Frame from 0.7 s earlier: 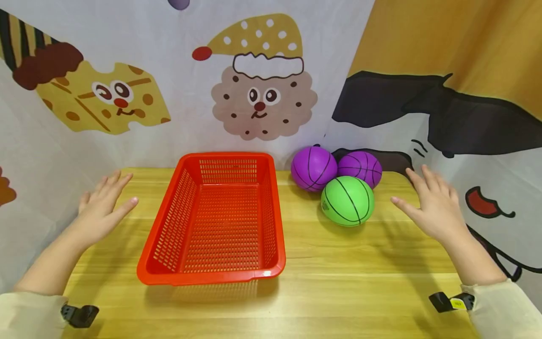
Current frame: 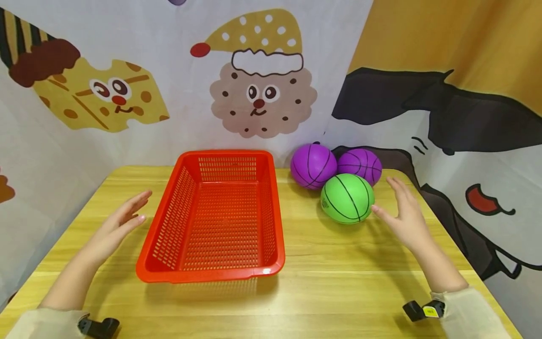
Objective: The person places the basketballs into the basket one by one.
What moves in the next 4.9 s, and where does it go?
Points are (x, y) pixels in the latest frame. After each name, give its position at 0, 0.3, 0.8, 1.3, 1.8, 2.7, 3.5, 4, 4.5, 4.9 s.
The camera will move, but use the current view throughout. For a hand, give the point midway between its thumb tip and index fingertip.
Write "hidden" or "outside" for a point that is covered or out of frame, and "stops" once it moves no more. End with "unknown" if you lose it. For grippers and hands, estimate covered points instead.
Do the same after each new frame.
green basketball: (347, 199) (347, 199) (347, 199) (347, 198) (347, 198) (340, 182) (292, 172) (258, 188) (226, 208) (211, 222)
left hand: (147, 204) (149, 214) (150, 221) stops
right hand: (383, 191) (375, 194) (364, 199) (359, 200) (358, 199) (354, 185) (306, 174) (272, 189) (235, 208) (217, 220)

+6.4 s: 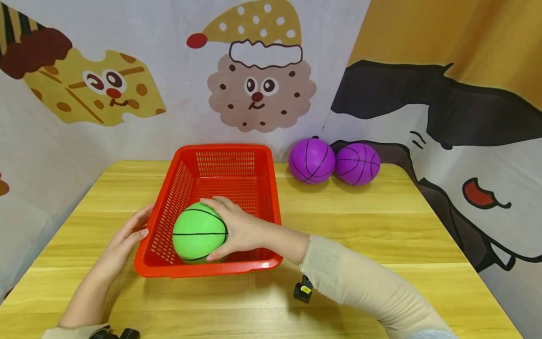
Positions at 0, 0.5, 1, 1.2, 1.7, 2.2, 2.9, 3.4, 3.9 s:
right hand: (202, 229) (204, 223) (230, 189) (251, 178) (308, 163) (352, 155) (360, 157) (362, 160) (371, 151)

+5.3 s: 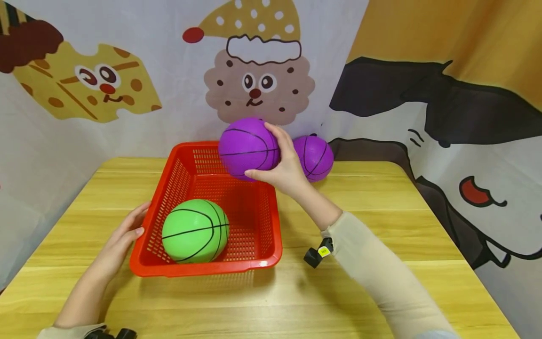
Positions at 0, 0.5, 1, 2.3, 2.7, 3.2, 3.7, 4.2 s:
purple basketball: (249, 149) (225, 159) (225, 167) (217, 178) (215, 177) (208, 180) (202, 182) (202, 182)
right hand: (256, 148) (229, 154) (227, 162) (216, 173) (217, 170) (216, 173) (227, 161) (293, 137)

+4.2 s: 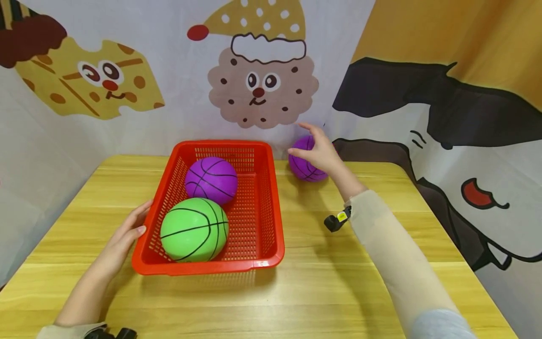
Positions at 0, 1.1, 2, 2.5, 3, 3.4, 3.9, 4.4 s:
purple basketball: (310, 159) (316, 157) (286, 151) (259, 170) (249, 182) (243, 189) stops
right hand: (296, 137) (326, 148) (301, 145) (273, 165) (260, 180) (251, 187) (254, 188) (255, 190)

